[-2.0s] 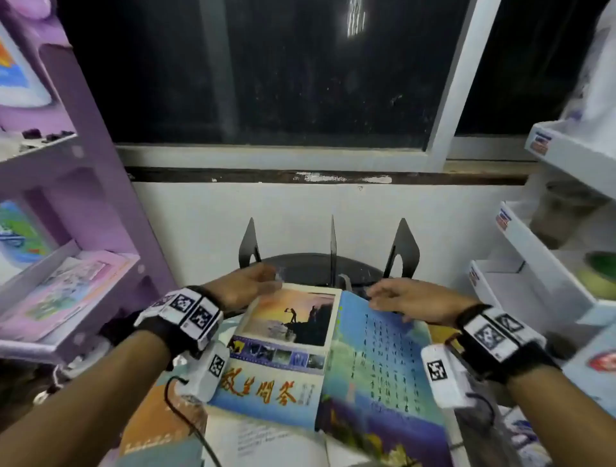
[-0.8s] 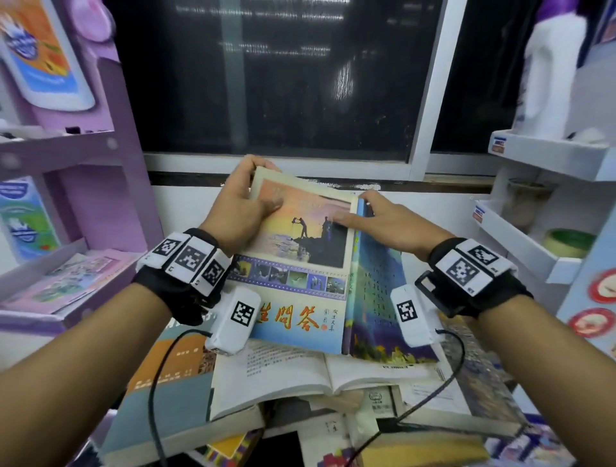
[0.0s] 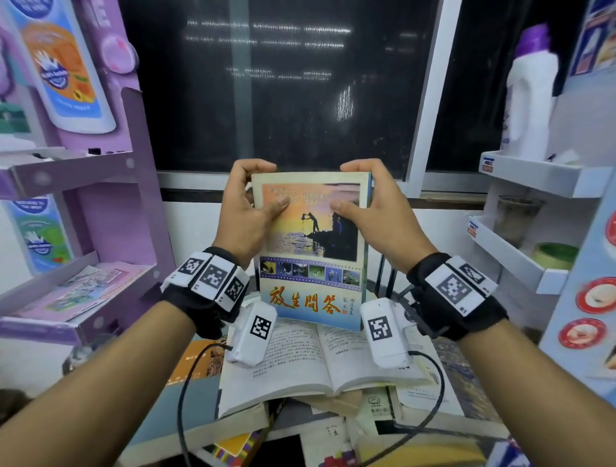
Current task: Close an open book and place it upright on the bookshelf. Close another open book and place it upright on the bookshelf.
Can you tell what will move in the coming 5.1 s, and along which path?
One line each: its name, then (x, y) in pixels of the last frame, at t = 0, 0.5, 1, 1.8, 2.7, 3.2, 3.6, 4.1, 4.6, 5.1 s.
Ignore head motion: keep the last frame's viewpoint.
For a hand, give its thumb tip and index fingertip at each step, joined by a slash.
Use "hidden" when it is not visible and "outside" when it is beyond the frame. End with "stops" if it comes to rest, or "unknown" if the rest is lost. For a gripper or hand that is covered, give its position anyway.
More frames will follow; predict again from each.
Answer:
thin blue book with sunset cover: (312, 248) (300, 241) (297, 224) (278, 239) (262, 252) (256, 252) (256, 254) (267, 247) stops
cream-yellow paperback book: (322, 358) (322, 358) (322, 358) (322, 358) (322, 358) (322, 358) (322, 358) (322, 358) (315, 334) (316, 330)
left hand: (288, 196)/(272, 171) (275, 183)/(273, 176) (277, 179)/(278, 175) (254, 229)/(260, 229) (252, 240)/(258, 231) (250, 242)/(253, 233) (249, 243)/(256, 236) (263, 272)/(258, 277) (278, 309)/(278, 300) (280, 294)/(282, 284)
right hand: (334, 199)/(343, 171) (319, 190)/(329, 165) (313, 182)/(304, 163) (289, 213)/(288, 206) (257, 229)/(263, 230) (243, 227)/(255, 231) (244, 229)/(256, 231) (308, 259)/(318, 261) (344, 297)/(353, 288) (345, 303)/(356, 293)

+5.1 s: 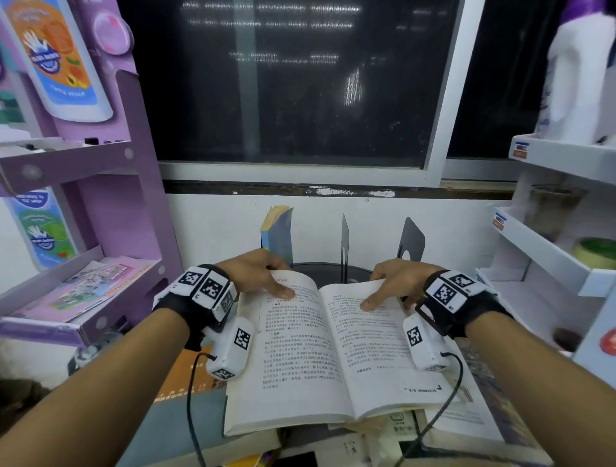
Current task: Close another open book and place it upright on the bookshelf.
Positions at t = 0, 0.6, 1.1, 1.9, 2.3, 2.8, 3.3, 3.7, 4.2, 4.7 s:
cream-yellow paperback book: (335, 347) (334, 299) (334, 278) (336, 275) (316, 272) (305, 270) (302, 272) (307, 290) (314, 288) (330, 250)
left hand: (292, 297)/(294, 285) (294, 253)/(300, 229) (277, 232)/(262, 217) (309, 201)/(299, 195) (311, 179)/(323, 199) (283, 210)/(290, 203) (262, 225)/(274, 209) (267, 221)/(285, 214) (281, 203)/(297, 195) (267, 194)/(274, 187)
right hand: (362, 307)/(374, 294) (375, 250)/(389, 227) (389, 219)/(400, 202) (362, 203)/(369, 188) (308, 221)/(321, 195) (308, 234)/(324, 203) (308, 233)/(322, 197) (317, 251)/(306, 225) (319, 234)/(312, 215) (329, 198)/(332, 188)

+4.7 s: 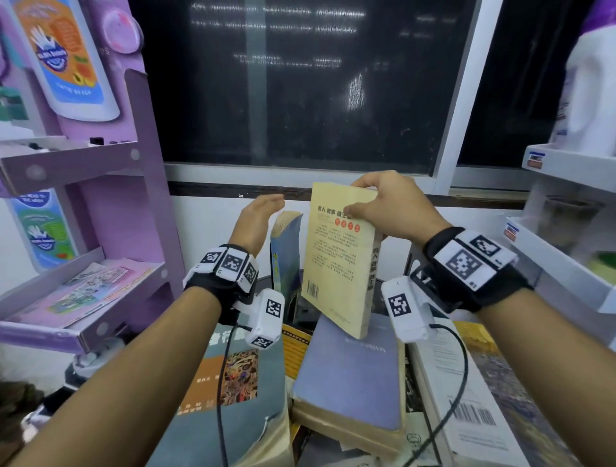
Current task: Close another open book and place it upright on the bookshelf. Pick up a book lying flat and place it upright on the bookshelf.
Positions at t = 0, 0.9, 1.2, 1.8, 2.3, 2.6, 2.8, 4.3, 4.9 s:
cream-yellow paperback book: (341, 258) (298, 241) (289, 251) (281, 257) (275, 256) (274, 255) (275, 257) (272, 261) (272, 261)
thick grey-green book with orange band: (229, 395) (229, 395) (229, 395) (229, 395) (229, 395) (229, 395) (229, 395) (224, 391) (222, 360)
left hand: (279, 200)/(286, 193) (278, 229)/(284, 221) (276, 228)/(283, 219) (278, 226)/(283, 218) (271, 227)/(279, 219) (272, 226)/(278, 218) (270, 227)/(273, 222) (206, 349)/(190, 344) (195, 312)/(178, 285)
right hand: (346, 207)/(348, 196) (300, 207)/(307, 197) (291, 218)/(299, 208) (283, 228)/(286, 230) (279, 233)/(285, 232) (272, 232)/(281, 228) (275, 229)/(281, 230) (254, 357)/(270, 323) (259, 338)/(268, 279)

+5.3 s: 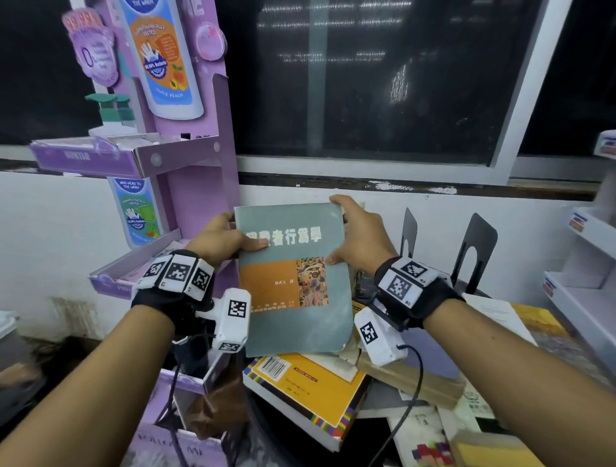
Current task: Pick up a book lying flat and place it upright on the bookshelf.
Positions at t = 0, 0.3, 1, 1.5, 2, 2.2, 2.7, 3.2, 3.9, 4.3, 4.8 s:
thick grey-green book with orange band: (294, 279) (297, 276) (293, 277) (319, 271) (317, 276) (325, 279) (336, 281) (324, 282) (361, 240) (420, 217) (408, 210)
left hand: (266, 246)/(256, 223) (273, 255)/(261, 219) (273, 243)/(253, 219) (317, 230)/(302, 212) (301, 218)/(313, 218) (315, 213)/(321, 208) (310, 209)/(302, 199) (301, 209)/(299, 206) (319, 153)/(328, 158) (337, 199)/(334, 196) (355, 213)/(349, 206)
right hand: (324, 265)/(330, 200) (325, 260)/(339, 197) (305, 236)/(324, 200) (335, 232)/(353, 186) (325, 213)/(327, 209) (300, 221)/(311, 211) (346, 245)/(332, 213) (333, 236)/(326, 215) (370, 181)/(378, 166) (424, 158)/(437, 148) (403, 160)/(420, 155)

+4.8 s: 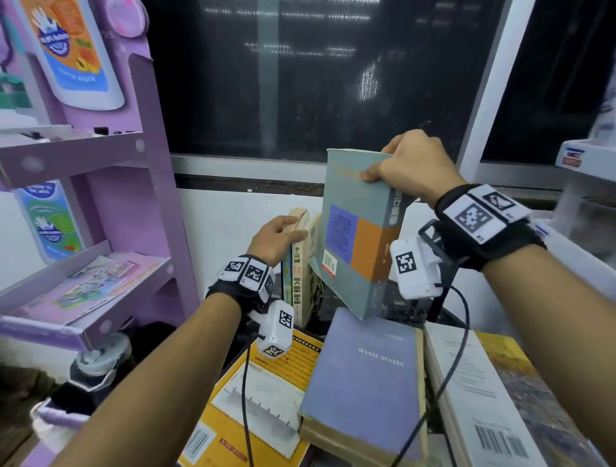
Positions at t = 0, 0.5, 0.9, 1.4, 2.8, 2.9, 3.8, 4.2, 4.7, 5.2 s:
thick grey-green book with orange band: (362, 233) (327, 234) (315, 253) (304, 260) (302, 266) (301, 266) (319, 235) stops
left hand: (306, 230)/(300, 220) (301, 232)/(299, 219) (302, 229)/(299, 218) (295, 239)/(291, 220) (292, 246)/(289, 224) (290, 246)/(288, 223) (311, 297)/(304, 294) (357, 344)/(334, 345) (344, 369)/(341, 352) (338, 364)/(334, 345)
right hand: (357, 172)/(377, 166) (335, 190)/(345, 186) (316, 216)/(331, 213) (298, 218)/(309, 222) (287, 230)/(309, 222) (287, 231)/(309, 221) (364, 304)/(389, 309) (385, 339)/(412, 339) (395, 368)/(412, 346) (396, 363)/(399, 327)

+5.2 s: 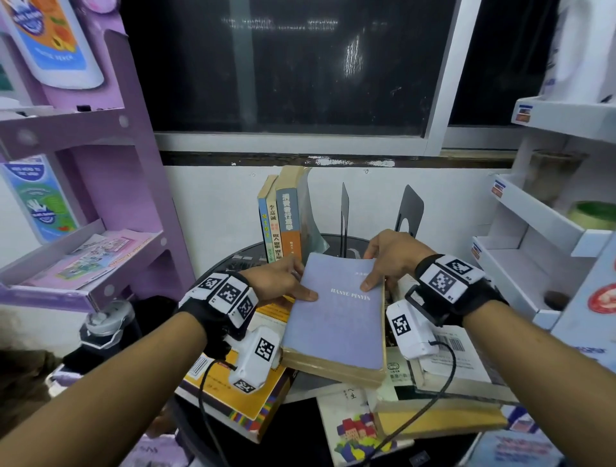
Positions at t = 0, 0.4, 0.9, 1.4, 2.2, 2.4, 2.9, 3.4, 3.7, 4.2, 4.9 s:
thick lavender dictionary: (337, 314) (340, 284) (323, 243) (304, 256) (297, 269) (296, 271) (298, 274) (302, 278) (304, 276) (303, 278) (335, 231)
left hand: (315, 297)/(311, 282) (318, 279)/(305, 229) (302, 255)/(305, 201) (298, 253)/(281, 213) (261, 223)/(274, 225) (256, 223)/(265, 215) (289, 204)/(284, 209) (303, 205)/(292, 204) (305, 206)/(290, 203) (294, 204)/(281, 204) (280, 163)/(277, 159)
right hand: (364, 293)/(367, 267) (367, 260)/(373, 231) (344, 214)/(359, 187) (326, 229)/(336, 201) (277, 222)/(301, 204) (277, 234)/(295, 206) (297, 230)/(306, 202) (297, 247)/(313, 226) (296, 250)/(311, 218) (298, 250)/(304, 229) (338, 201)/(347, 191)

